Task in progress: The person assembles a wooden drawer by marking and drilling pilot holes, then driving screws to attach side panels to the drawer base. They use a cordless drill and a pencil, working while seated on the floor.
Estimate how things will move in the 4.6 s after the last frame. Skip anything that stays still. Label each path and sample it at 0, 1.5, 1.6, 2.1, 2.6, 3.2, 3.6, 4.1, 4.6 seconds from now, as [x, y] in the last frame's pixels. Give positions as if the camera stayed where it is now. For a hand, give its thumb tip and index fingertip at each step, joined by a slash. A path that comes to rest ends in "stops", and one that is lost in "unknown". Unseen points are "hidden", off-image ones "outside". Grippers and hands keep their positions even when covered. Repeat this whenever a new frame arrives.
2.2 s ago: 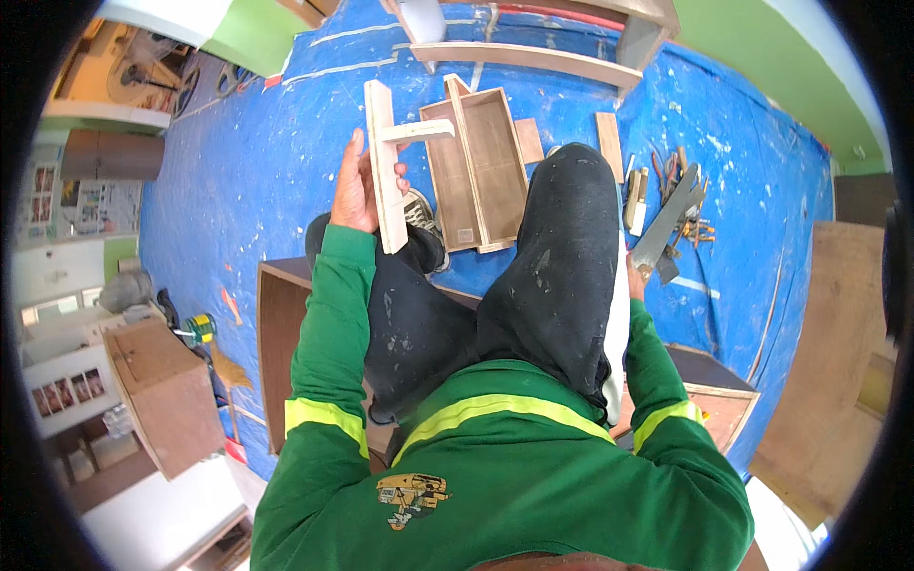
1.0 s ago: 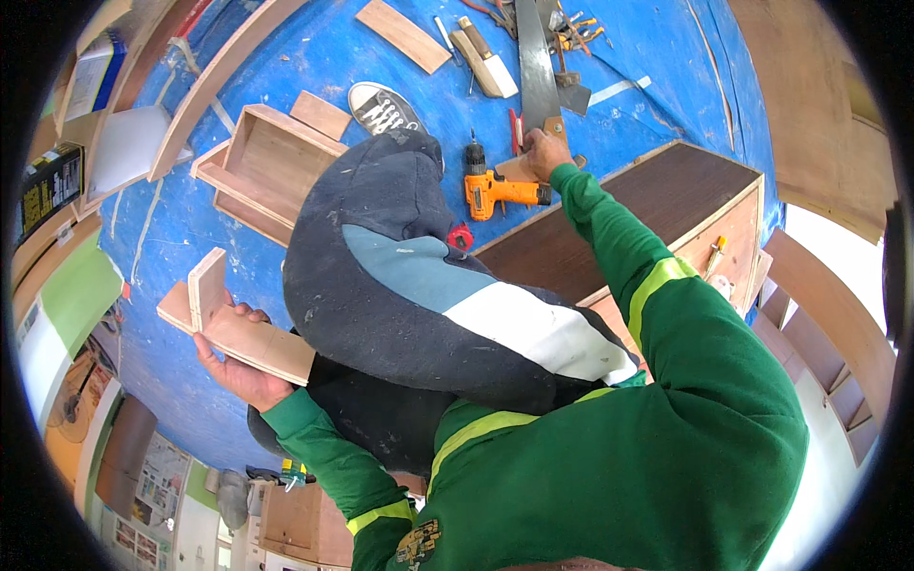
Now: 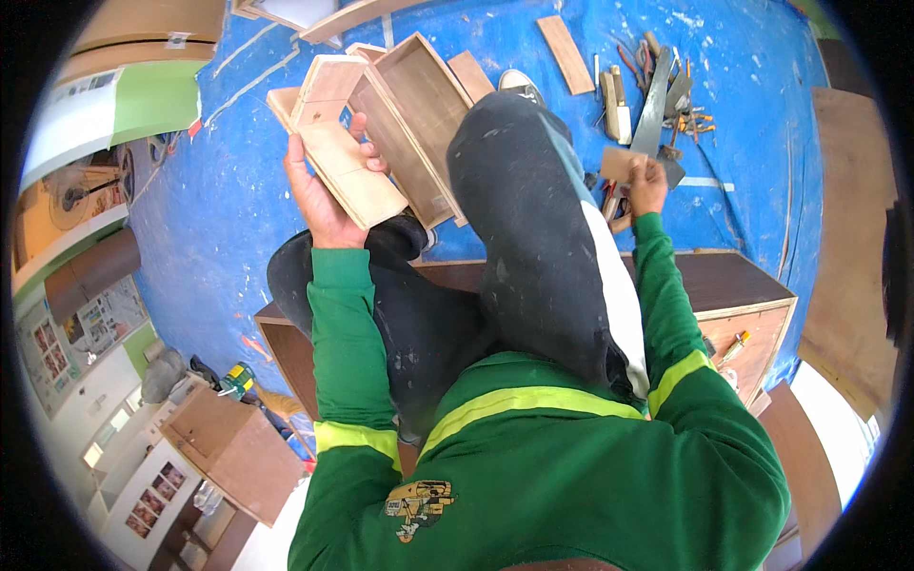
T-shaped plywood divider assembly: [331, 150] [397, 171] [394, 170] [375, 169] [409, 166] [409, 150] [414, 153] [410, 141] [410, 136]
small plywood block: [623, 166] [444, 186] [440, 185] [416, 181] [430, 184] [436, 184] stops
left hand: [291, 142]/[336, 114] [428, 219]/[409, 170] [420, 214]/[400, 165] [358, 203]/[389, 174] [383, 198]/[405, 169] [379, 209]/[396, 164] [387, 203]/[400, 164] [410, 211]/[398, 170] [422, 198]/[396, 166]
right hand: [631, 158]/[633, 158] [445, 202]/[438, 187] [441, 199]/[432, 182] [429, 205]/[410, 181] [440, 201]/[425, 176] [447, 206]/[431, 179] [441, 210]/[424, 181] [443, 211]/[432, 190] [440, 204]/[426, 182]

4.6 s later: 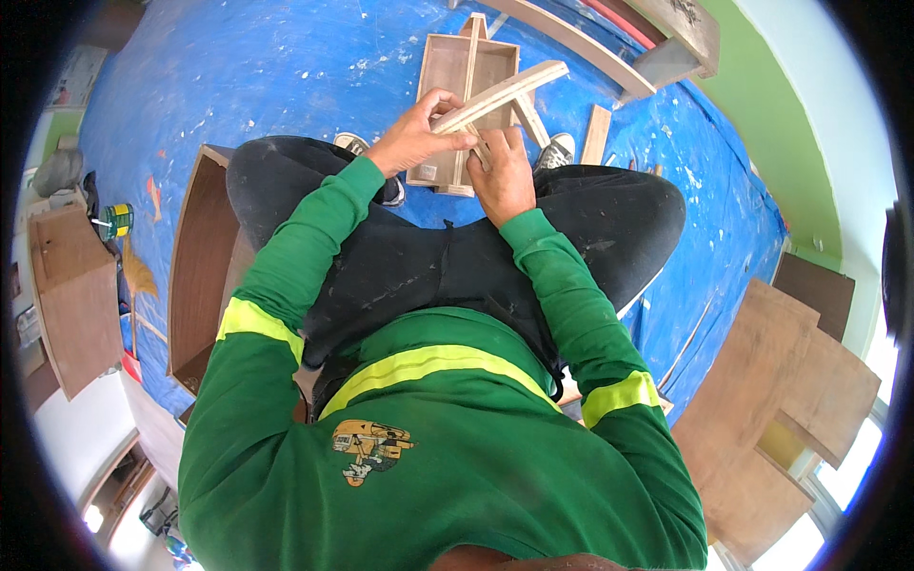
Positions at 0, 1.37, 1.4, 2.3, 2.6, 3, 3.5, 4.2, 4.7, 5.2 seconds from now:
T-shaped plywood divider assembly: [500, 97] [476, 111] [477, 111] [467, 107] [456, 96] [457, 98] [462, 103] [481, 85] stops
small plywood block: [478, 146] [446, 138] [447, 138] [447, 134] [446, 130] [448, 129] [446, 124] [464, 123] stops
left hand: [472, 141]/[463, 108] [440, 139]/[441, 110] [439, 138]/[441, 110] [439, 109]/[437, 112] [422, 82]/[433, 102] [422, 85]/[434, 102] [431, 93]/[436, 106] [448, 112]/[441, 79] stops
right hand: [475, 157]/[480, 134] [434, 154]/[451, 158] [434, 154]/[451, 157] [437, 153]/[454, 152] [441, 149]/[456, 148] [441, 146]/[455, 143] [449, 144]/[458, 145] [465, 141]/[474, 131] stops

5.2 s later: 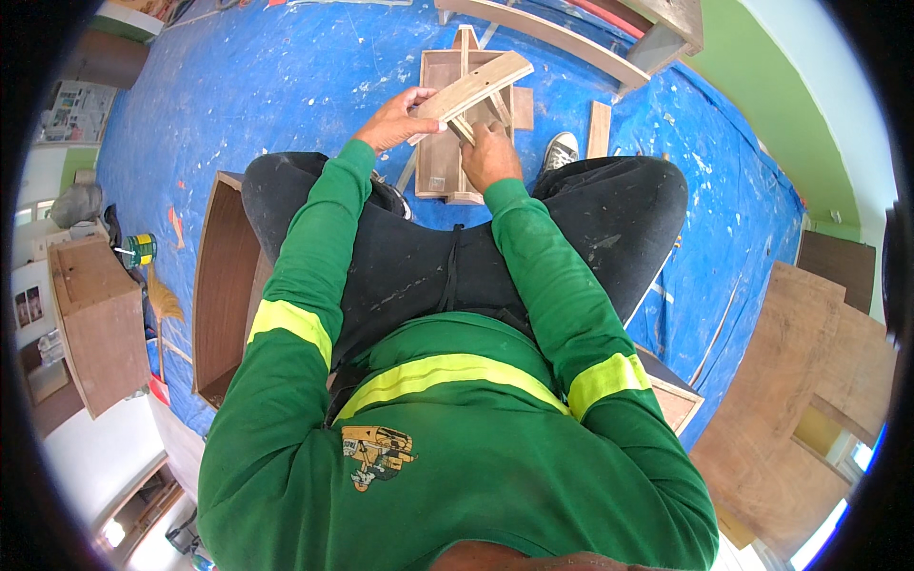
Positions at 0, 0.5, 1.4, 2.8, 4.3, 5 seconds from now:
T-shaped plywood divider assembly: [473, 90] [479, 89] [475, 85] [496, 117] [483, 110] [489, 149]
small plywood block: [463, 130] [465, 130] [462, 127] [481, 165] [469, 146] [468, 178]
left hand: [445, 126]/[437, 95] [456, 130]/[446, 103] [454, 127]/[444, 107] [471, 154]/[453, 112] [454, 142]/[455, 124] [464, 156]/[455, 143]
right hand: [465, 144]/[476, 136] [466, 144]/[473, 133] [459, 140]/[466, 128] [476, 180]/[490, 182] [472, 157]/[480, 156] [458, 178]/[464, 169]

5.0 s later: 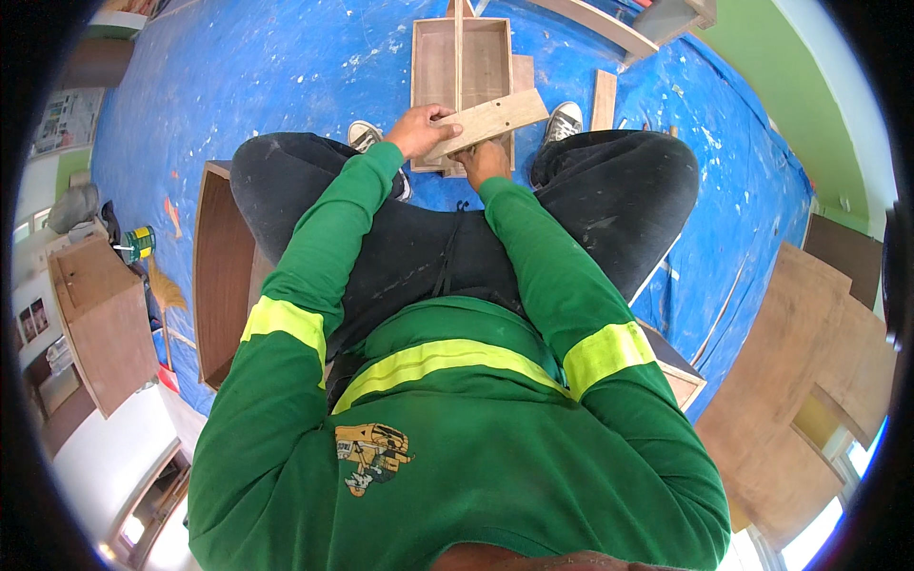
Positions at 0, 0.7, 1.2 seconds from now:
T-shaped plywood divider assembly: [487, 121] [487, 134] [495, 143]
left hand: [460, 130]/[450, 116] [459, 149]/[454, 135] [467, 156]/[458, 149]
right hand: [454, 152]/[461, 142] [462, 159]/[462, 149] [471, 178]/[469, 166]

